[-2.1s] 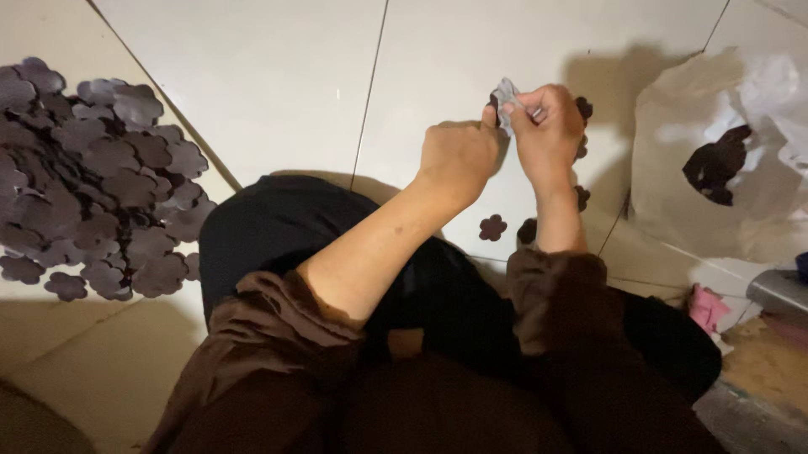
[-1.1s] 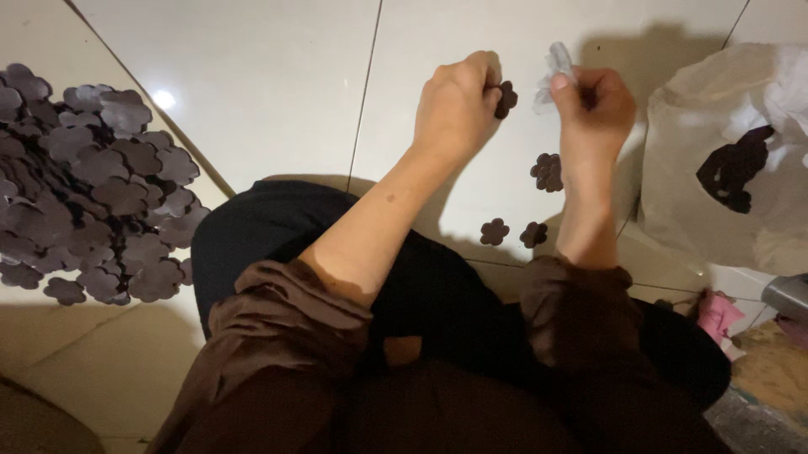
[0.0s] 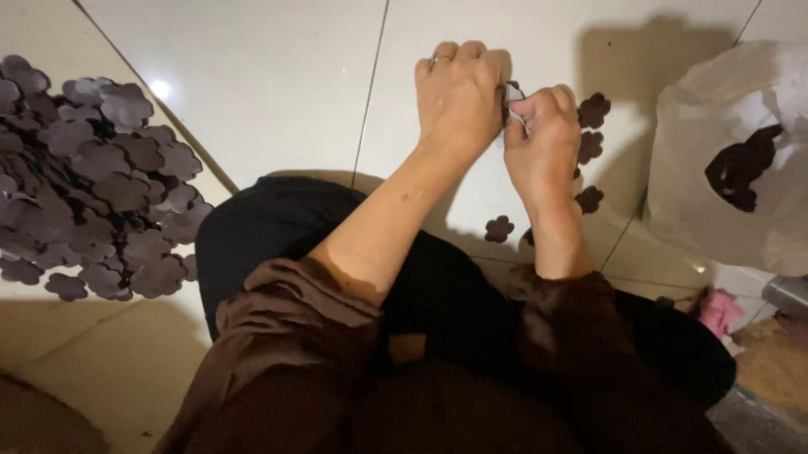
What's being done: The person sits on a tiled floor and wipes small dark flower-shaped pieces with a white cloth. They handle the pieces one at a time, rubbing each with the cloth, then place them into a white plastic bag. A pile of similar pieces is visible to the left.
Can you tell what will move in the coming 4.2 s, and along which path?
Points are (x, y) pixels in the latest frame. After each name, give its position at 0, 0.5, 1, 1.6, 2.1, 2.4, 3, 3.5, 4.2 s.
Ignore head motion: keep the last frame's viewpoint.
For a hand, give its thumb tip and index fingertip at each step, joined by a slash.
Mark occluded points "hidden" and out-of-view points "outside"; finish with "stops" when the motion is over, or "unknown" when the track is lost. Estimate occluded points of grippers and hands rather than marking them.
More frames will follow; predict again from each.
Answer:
small white cloth: (515, 103) (521, 97) (507, 143) (509, 114) (518, 106) (499, 121) (500, 129) (503, 123) (557, 72)
dark flower-shaped piece: (509, 97) (507, 95) (511, 99) (496, 115) (495, 117) (491, 110) (489, 118) (489, 121) (503, 120)
left hand: (491, 85)/(495, 85) (495, 92)/(493, 85) (495, 88)/(496, 86) (486, 103)/(488, 94) (478, 104)/(480, 88) (468, 105)/(466, 84) (471, 106)/(468, 81) (472, 103)/(467, 85) (556, 71)/(533, 94)
right hand: (514, 120)/(519, 112) (518, 106)/(531, 107) (515, 139)/(519, 133) (507, 114)/(514, 105) (519, 102)/(523, 99) (502, 111)/(506, 109) (504, 128)/(509, 127) (505, 126)/(510, 127) (574, 100)/(585, 72)

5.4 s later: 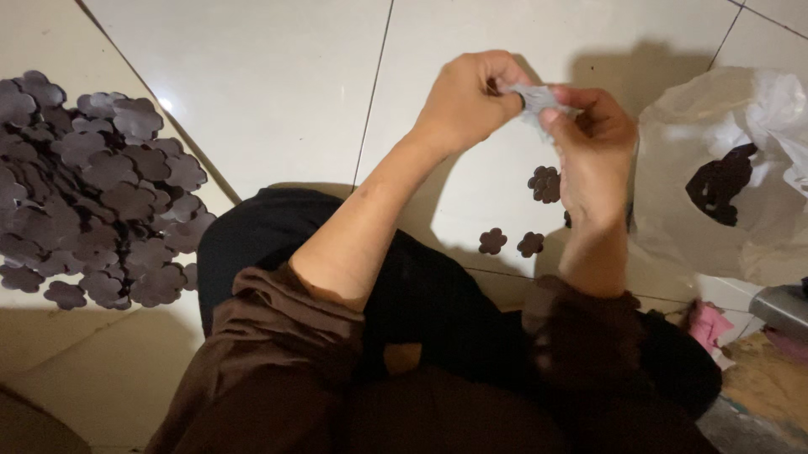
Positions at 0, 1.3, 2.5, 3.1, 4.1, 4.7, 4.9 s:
small white cloth: (538, 105) (536, 87) (537, 82) (550, 98) (538, 108) (489, 129) (488, 128)
left hand: (516, 104)/(527, 97) (526, 97)/(519, 92) (537, 79)/(532, 84) (539, 101)/(527, 105) (507, 95)/(512, 98) (468, 105)/(468, 104) (470, 110)/(471, 105)
right hand: (550, 114)/(559, 94) (541, 105)/(550, 101) (544, 103)/(567, 73) (539, 95)/(556, 73) (528, 109)/(544, 89) (482, 129)/(485, 110) (485, 126)/(487, 123)

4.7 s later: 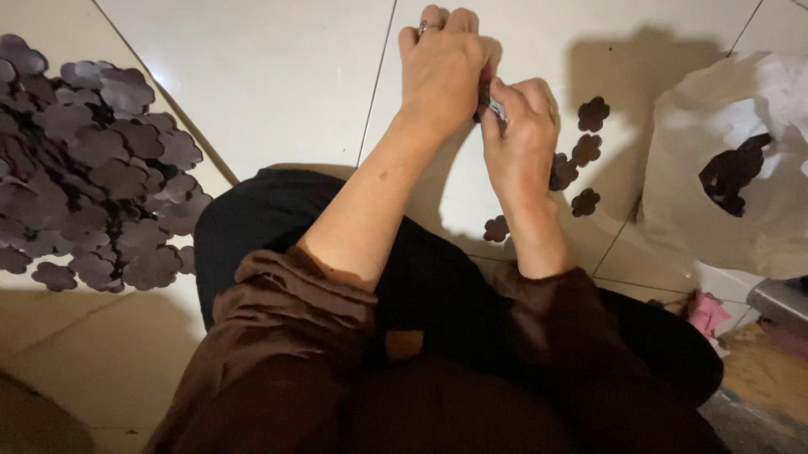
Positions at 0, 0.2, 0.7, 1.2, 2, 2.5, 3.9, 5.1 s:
small white cloth: (497, 110) (496, 109) (493, 129) (502, 128) (510, 217) (515, 278) (577, 246) (596, 157)
dark flower-shaped piece: (484, 98) (486, 102) (496, 102) (499, 98) (510, 143) (496, 238) (109, 212) hidden
dark flower-shaped piece: (496, 228) (496, 228) (496, 228) (496, 228) (496, 228) (496, 228) (496, 228) (514, 252)
left hand: (475, 85)/(476, 82) (477, 89)/(478, 84) (486, 78)/(486, 76) (490, 78)/(493, 78) (501, 142)/(500, 128) (497, 249)/(518, 227) (135, 207)/(72, 185) (524, 259)/(528, 243)
right hand: (490, 110)/(494, 89) (493, 107)/(496, 104) (499, 125)/(505, 122) (492, 126)/(498, 126) (662, 238)/(657, 233) (519, 288)/(524, 283) (574, 246)/(585, 243) (601, 160)/(610, 148)

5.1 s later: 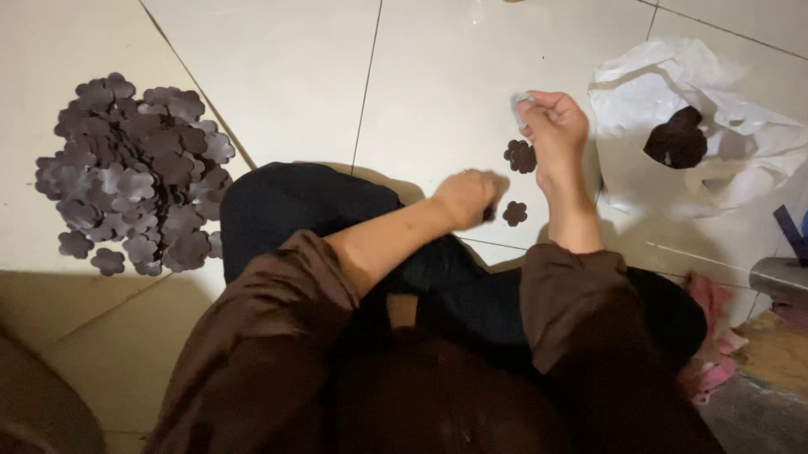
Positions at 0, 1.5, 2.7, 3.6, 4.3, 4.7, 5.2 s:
small white cloth: (521, 105) (491, 126) (484, 112) (479, 110) (505, 121) (516, 86) (487, 115)
dark flower-shaped piece: (487, 211) (481, 122) (479, 126) (475, 131) (484, 127) stops
left hand: (492, 208)/(493, 194) (459, 164)/(476, 121) (464, 173)/(476, 126) (464, 184)/(476, 132) (465, 178)/(476, 128) (462, 179)/(474, 124) (463, 171)/(477, 120)
right hand: (524, 105)/(530, 97) (492, 125)/(497, 125) (485, 110)/(491, 110) (479, 113)/(481, 106) (503, 119)/(511, 118) (515, 87)/(522, 88) (489, 118)/(496, 117)

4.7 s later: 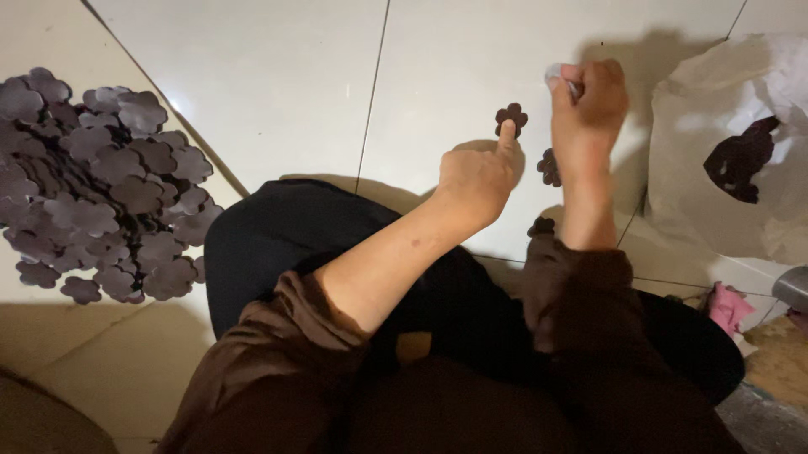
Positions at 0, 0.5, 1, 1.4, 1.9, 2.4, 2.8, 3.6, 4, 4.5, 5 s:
small white cloth: (558, 78) (519, 114) (521, 115) (518, 103) (542, 98) (511, 135) (512, 124) (525, 106) (527, 105) (515, 123) (523, 108)
dark flower-shaped piece: (511, 120) (508, 119) (511, 96) (512, 102) (507, 113) stops
left hand: (484, 187)/(502, 121) (485, 178)/(506, 117) (505, 117)/(514, 98) (501, 99)/(516, 81) (500, 100)/(495, 91) (497, 105)/(489, 93) (500, 110)/(491, 95) (496, 109)/(499, 104) (505, 110)/(503, 105) (513, 107)/(512, 87) (511, 110)/(516, 91)
right hand: (556, 79)/(566, 82) (521, 118)/(530, 117) (521, 118)/(532, 117) (517, 106)/(526, 102) (545, 101)/(553, 103) (514, 135)/(519, 131) (513, 132)/(519, 127) (524, 112)/(536, 109) (529, 110)/(537, 110) (516, 125)/(524, 127) (522, 112)/(530, 118)

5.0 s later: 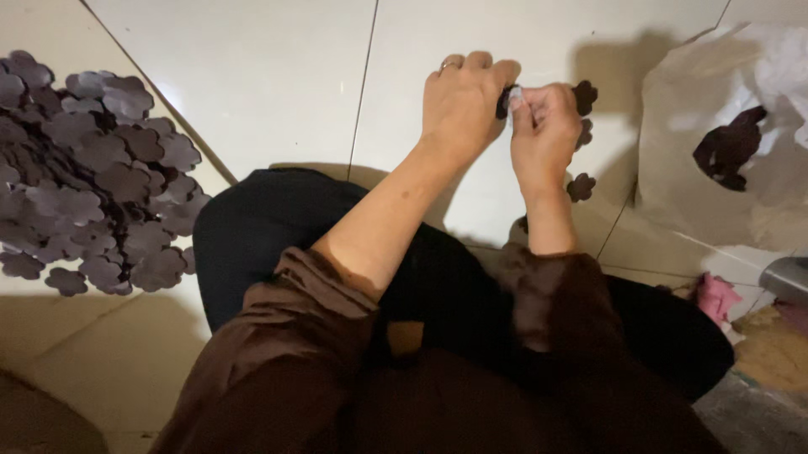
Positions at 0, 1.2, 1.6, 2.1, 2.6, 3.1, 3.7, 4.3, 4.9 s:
small white cloth: (515, 97) (522, 115) (518, 112) (509, 111) (517, 102) (512, 91) (492, 106) (504, 97) (510, 99)
left hand: (504, 99)/(508, 79) (503, 94)/(506, 81) (505, 99)/(511, 79) (501, 110)/(511, 88) (497, 106)/(508, 89) (479, 170)/(500, 117) (468, 198)/(498, 119) (474, 195)/(497, 118) (478, 193)/(497, 122)
right hand: (515, 101)/(523, 106) (525, 112)/(531, 112) (517, 110)/(526, 112) (513, 112)/(516, 109) (518, 98)/(526, 99) (511, 93)/(521, 93) (495, 109)/(499, 104) (506, 96)/(520, 104) (512, 97)/(526, 103)

